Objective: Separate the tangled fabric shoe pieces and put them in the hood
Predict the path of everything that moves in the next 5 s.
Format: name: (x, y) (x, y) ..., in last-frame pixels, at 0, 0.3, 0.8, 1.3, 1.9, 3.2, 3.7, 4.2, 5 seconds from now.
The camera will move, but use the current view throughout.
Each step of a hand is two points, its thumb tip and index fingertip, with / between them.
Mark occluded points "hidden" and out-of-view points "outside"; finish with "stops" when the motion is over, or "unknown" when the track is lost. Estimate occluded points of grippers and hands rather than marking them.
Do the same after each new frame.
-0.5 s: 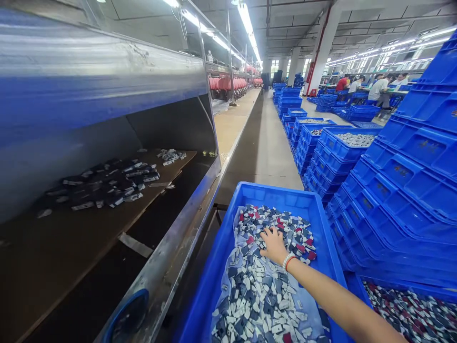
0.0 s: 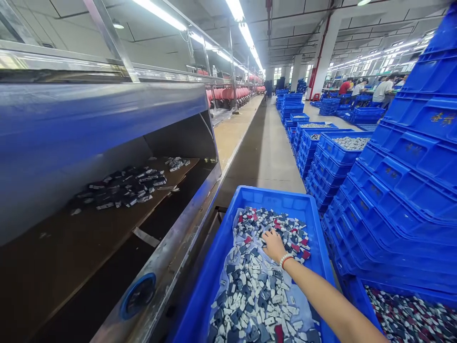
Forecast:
handful of navy and white fabric pieces: hidden (280, 247) outside hidden hidden hidden hidden outside outside
right hand: (261, 246)/(261, 241) (275, 234)/(272, 238) outside unknown

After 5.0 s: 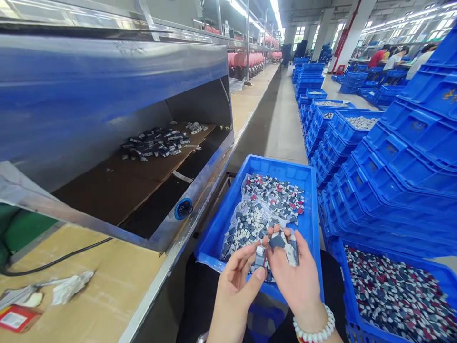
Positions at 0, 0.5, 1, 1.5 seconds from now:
handful of navy and white fabric pieces: (283, 247) (283, 258) (287, 260) (292, 266)
small bunch of grey, white and red fabric pieces: (258, 259) (250, 282) (254, 290) (253, 296)
left hand: (267, 269)/(256, 249) (258, 257)/(258, 251) (265, 261)/(266, 264) (267, 265)/(261, 265)
right hand: (292, 231)/(289, 235) (292, 239)/(274, 236) (289, 245)/(281, 232) (284, 244)/(263, 242)

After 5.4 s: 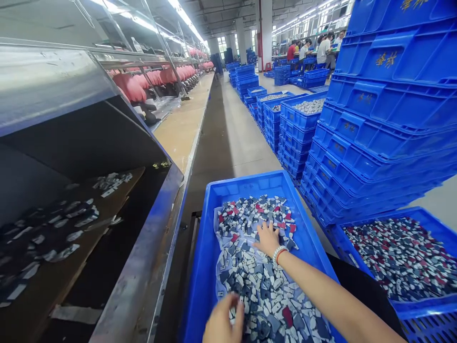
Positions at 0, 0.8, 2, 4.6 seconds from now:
left hand: (242, 299)/(240, 297) (244, 237)/(239, 231) (251, 245)/(247, 238) (144, 302)/(136, 290)
right hand: (253, 242)/(258, 230) (265, 241)/(262, 231) (264, 246)/(256, 240) (272, 275)/(268, 265)

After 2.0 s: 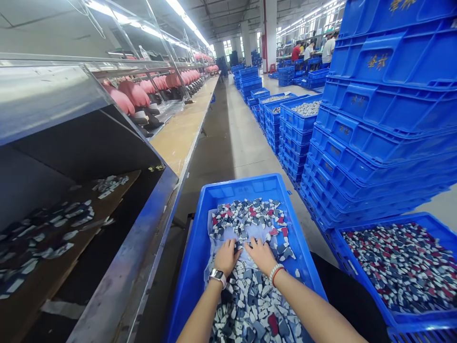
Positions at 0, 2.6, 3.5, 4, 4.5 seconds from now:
left hand: (240, 249)/(237, 242) (107, 306)/(106, 293) unknown
right hand: (252, 251)/(246, 244) (254, 281)/(251, 271) (265, 256)/(271, 243) (264, 253)/(268, 237) (265, 253)/(264, 234)

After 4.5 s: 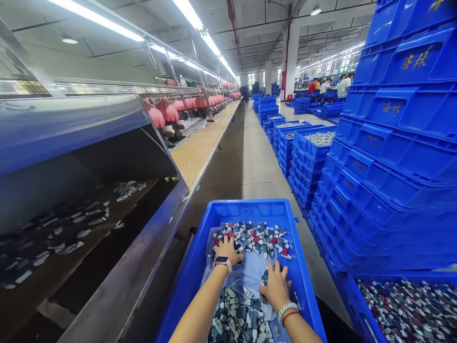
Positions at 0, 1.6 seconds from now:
left hand: (242, 254)/(232, 238) (238, 269)/(236, 253)
right hand: (265, 288)/(266, 265) (267, 252)/(261, 247)

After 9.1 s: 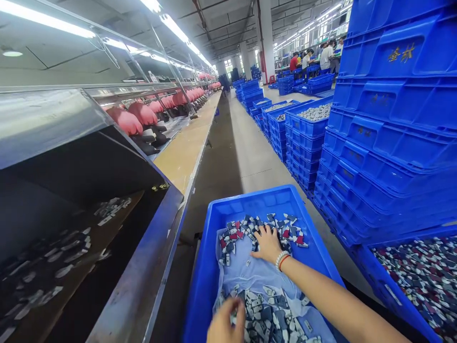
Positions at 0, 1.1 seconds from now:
right hand: (250, 254)/(254, 235) (260, 245)/(247, 237)

